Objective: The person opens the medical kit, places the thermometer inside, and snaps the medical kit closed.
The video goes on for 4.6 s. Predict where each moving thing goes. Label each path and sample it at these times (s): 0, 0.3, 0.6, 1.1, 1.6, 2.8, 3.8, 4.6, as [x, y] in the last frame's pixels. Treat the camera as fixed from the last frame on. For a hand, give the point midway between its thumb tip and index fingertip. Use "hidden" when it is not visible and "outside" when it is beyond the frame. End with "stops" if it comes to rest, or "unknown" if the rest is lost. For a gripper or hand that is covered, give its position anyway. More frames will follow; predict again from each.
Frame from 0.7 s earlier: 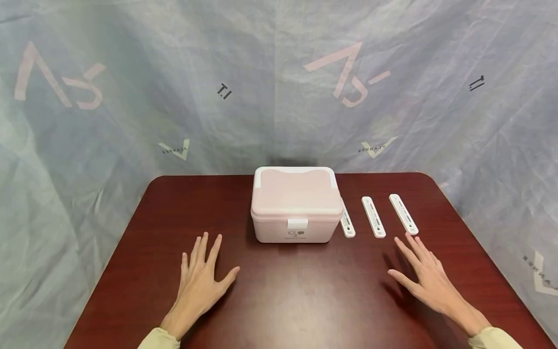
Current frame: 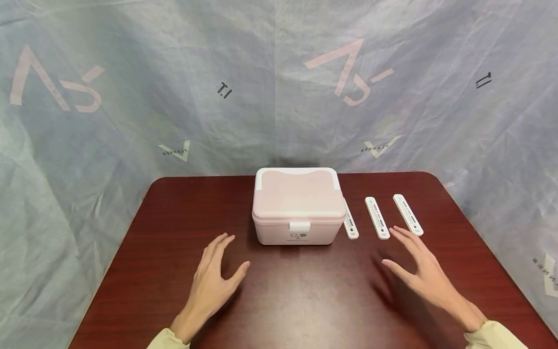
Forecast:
left hand: [242, 250] [246, 247] [251, 247] [259, 244] [269, 242] [287, 235] [296, 230] [298, 230]
right hand: [388, 247] [385, 244] [382, 243] [376, 237] [368, 229] [349, 213] [340, 216] [340, 216]

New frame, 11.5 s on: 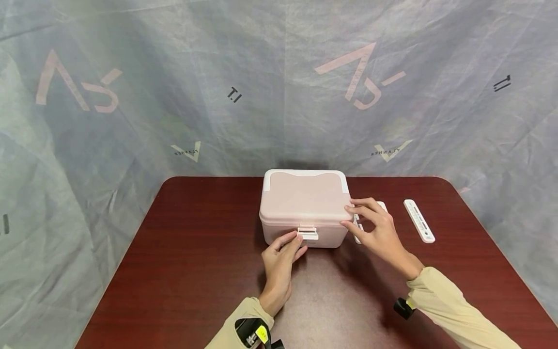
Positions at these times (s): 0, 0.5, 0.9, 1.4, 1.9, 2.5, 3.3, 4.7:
left hand: [301, 235] [301, 237] [301, 239] [301, 241] [300, 243] [280, 234] [263, 225] [268, 219]

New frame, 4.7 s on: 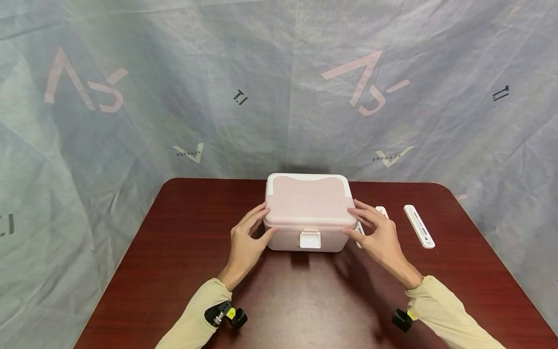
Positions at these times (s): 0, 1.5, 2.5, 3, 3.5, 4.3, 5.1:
left hand: [273, 220] [274, 219] [275, 215] [275, 213] [275, 210] [275, 205] [274, 199]
right hand: [348, 221] [350, 220] [354, 217] [353, 215] [355, 212] [356, 206] [356, 201]

